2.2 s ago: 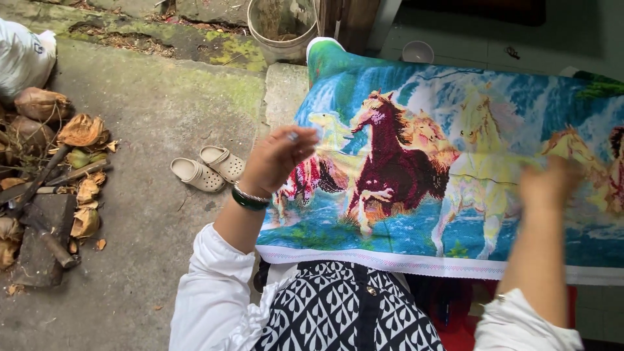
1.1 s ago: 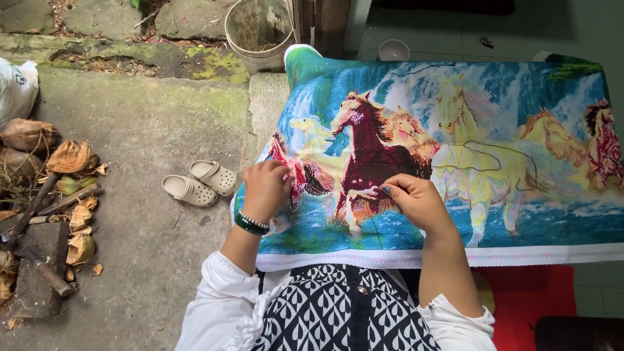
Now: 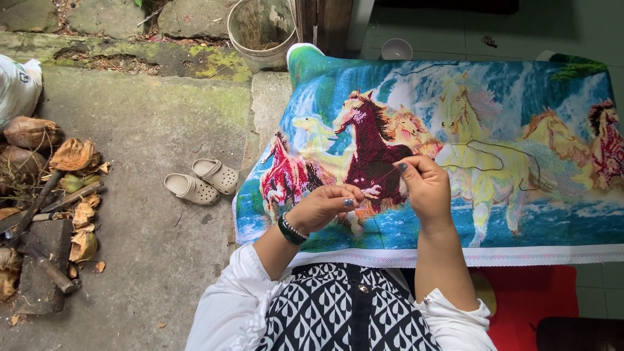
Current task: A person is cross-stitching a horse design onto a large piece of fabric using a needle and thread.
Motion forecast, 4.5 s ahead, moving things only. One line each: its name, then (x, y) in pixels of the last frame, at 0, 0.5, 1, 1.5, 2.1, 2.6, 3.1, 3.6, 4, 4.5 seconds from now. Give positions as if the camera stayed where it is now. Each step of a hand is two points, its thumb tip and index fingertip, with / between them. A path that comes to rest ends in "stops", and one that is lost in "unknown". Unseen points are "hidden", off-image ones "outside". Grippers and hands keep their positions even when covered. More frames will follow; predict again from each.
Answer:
dark red embroidery thread: (395, 169) (389, 172) (387, 170) (387, 173) (395, 172) (404, 172) (404, 170) (408, 169) stops
left hand: (352, 201)/(356, 205) (329, 186)/(333, 189) (316, 168)/(322, 166) (329, 183)/(323, 189) (328, 191)/(319, 192) (336, 208)/(321, 210) (333, 207)/(320, 212) (328, 207)/(321, 206) (322, 202)/(320, 201) (302, 196)/(307, 195)
right hand: (402, 163)/(394, 165) (404, 165)/(397, 166) (334, 228)/(325, 232) (353, 214)/(349, 222) (367, 199)/(361, 203) (382, 189)/(376, 193) (379, 193)/(375, 197) (397, 186)/(391, 190) (396, 192)/(390, 199) (381, 214)/(372, 219)

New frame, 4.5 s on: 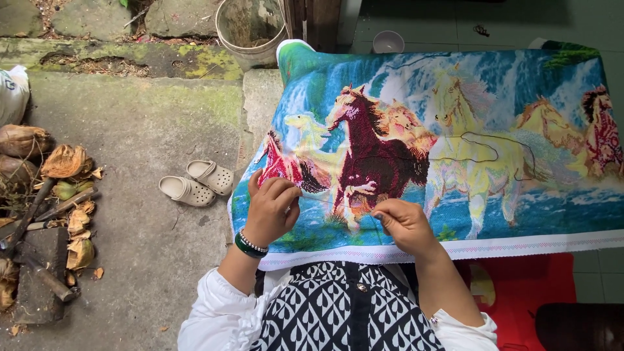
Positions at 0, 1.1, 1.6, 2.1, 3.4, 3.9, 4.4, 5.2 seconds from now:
dark red embroidery thread: (405, 168) (369, 166) (371, 166) (427, 157) (401, 159) (430, 181) (421, 200) (482, 218)
thin sewing needle: hidden hidden hidden (532, 114) (403, 155) (524, 205) (599, 236) (607, 226)
left hand: (295, 197)/(300, 196) (233, 188)/(239, 186) (234, 192)/(239, 188) (230, 186)/(233, 183) (394, 163)/(406, 167) (269, 171)/(284, 173) (181, 148)/(182, 135) (418, 218)/(421, 231)
right hand: (375, 212)/(367, 217) (468, 133)/(467, 133) (461, 144)/(464, 144) (536, 112)/(535, 100) (423, 156)/(411, 152) unknown

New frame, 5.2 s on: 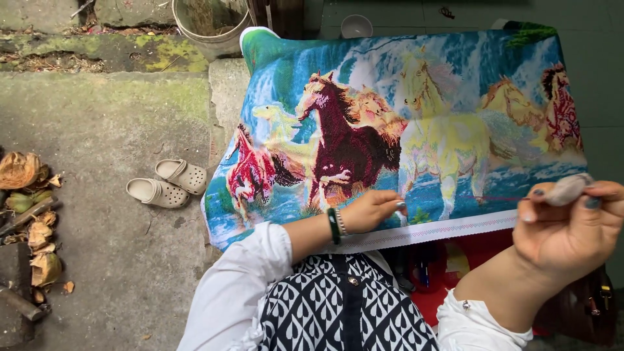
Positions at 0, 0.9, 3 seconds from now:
dark red embroidery thread: (463, 198) (429, 170) (447, 217)
thin sewing needle: (581, 198) (498, 156) hidden
left hand: (401, 202)/(405, 215) (338, 194)/(340, 158) (261, 277)/(267, 286)
right hand: (584, 196)/(587, 194) (504, 155)/(508, 157) (587, 154)/(568, 146)

